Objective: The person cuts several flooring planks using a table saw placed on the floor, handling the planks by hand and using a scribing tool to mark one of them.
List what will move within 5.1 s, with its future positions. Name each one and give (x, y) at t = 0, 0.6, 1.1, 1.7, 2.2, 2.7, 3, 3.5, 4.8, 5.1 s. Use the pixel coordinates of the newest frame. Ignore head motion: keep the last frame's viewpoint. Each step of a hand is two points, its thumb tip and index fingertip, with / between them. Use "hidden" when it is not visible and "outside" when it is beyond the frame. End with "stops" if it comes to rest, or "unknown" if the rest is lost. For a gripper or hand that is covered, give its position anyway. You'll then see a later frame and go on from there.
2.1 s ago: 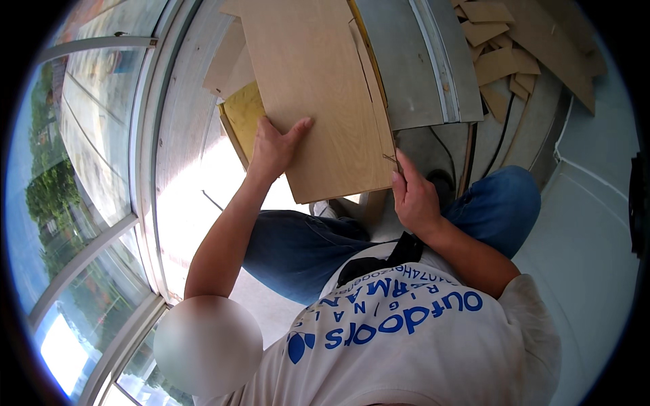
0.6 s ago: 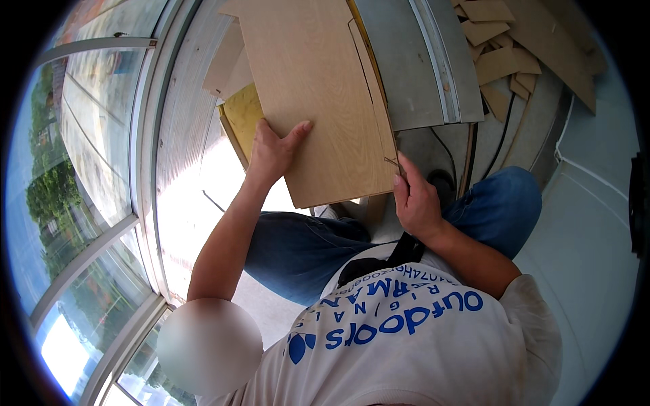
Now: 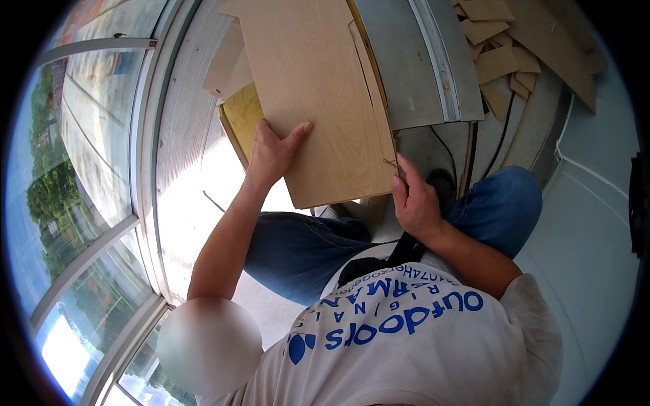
long light-wood flooring plank: (316, 89) (316, 91) (317, 90) (312, 85) (268, 47) (101, 109) (123, 84) hidden (456, 196) (449, 198)
left hand: (311, 123)/(277, 132) (310, 123)/(277, 132) (312, 126)/(277, 133) (270, 63)/(270, 77) (216, 36)/(224, 59) (78, 199)/(83, 207) (66, 156)/(51, 155) unknown
right hand: (394, 182)/(398, 158) (394, 183)/(398, 159) (394, 183)/(398, 159) (390, 189)/(394, 163) (374, 200)/(368, 180) unknown

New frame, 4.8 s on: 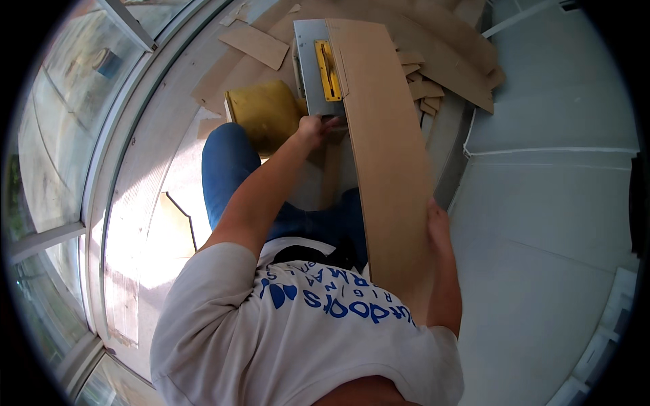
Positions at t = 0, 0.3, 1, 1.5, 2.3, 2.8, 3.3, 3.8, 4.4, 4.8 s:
long light-wood flooring plank: (390, 167) (386, 169) (380, 167) (375, 165) (372, 164) (380, 163) (376, 164) (370, 167) stops
left hand: (318, 112)/(325, 112) (324, 112)/(332, 120) (342, 98)/(342, 107) (338, 101)/(336, 109) (337, 101)/(333, 108) (346, 100)/(341, 112) (341, 99)/(336, 110) (332, 98)/(331, 106) (332, 99)/(331, 109) (331, 102)/(329, 113)
right hand: (432, 200)/(421, 206) (428, 204)/(419, 212) (421, 195)/(414, 205) (419, 195)/(413, 203) (413, 192)/(409, 201) (417, 195)/(409, 199) (416, 194)/(408, 202) (409, 193)/(406, 204) (405, 193)/(400, 205) (405, 193)/(399, 205)

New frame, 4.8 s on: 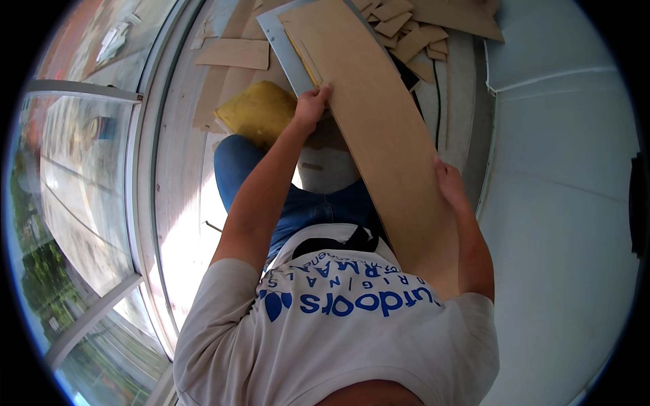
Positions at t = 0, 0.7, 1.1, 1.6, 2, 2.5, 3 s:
long light-wood flooring plank: (390, 142) (393, 144) (394, 150) (395, 155) (393, 154) (398, 157) (400, 160)
left hand: (329, 86)/(332, 96) (332, 89)/(333, 99) (335, 93)/(335, 106) (338, 98)/(338, 110) (334, 93)/(335, 101) (338, 98)/(339, 106) (340, 102)/(342, 109)
right hand: (436, 157)/(434, 169) (436, 160)/(436, 173) (437, 163)/(438, 178) (439, 167)/(438, 179) (440, 171)/(439, 180) (441, 176)/(439, 188) (442, 179)/(442, 191)

